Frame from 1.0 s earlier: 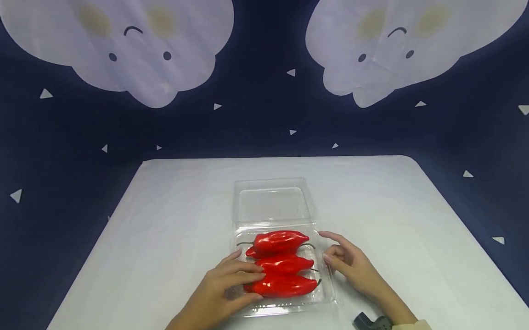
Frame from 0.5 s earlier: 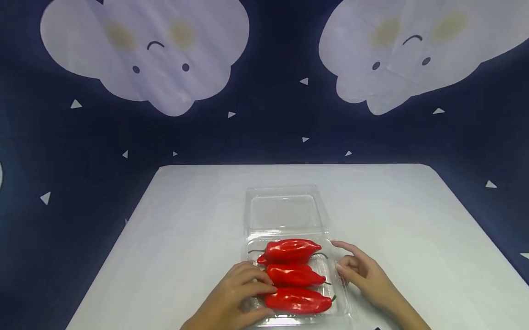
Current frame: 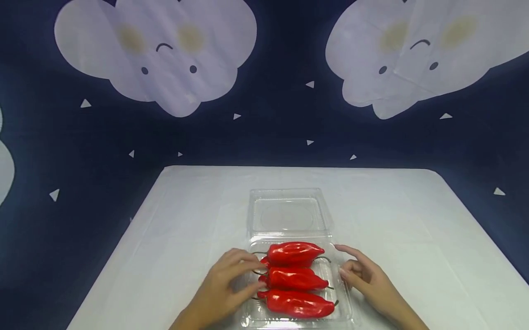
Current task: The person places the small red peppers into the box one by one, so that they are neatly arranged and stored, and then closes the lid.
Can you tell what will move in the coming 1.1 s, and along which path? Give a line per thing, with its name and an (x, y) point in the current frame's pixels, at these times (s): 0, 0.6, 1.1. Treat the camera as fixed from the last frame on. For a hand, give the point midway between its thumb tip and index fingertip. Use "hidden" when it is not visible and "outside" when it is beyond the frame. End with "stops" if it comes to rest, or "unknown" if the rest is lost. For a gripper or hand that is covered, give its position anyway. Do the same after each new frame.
left hand: (266, 275) (244, 220) (249, 215)

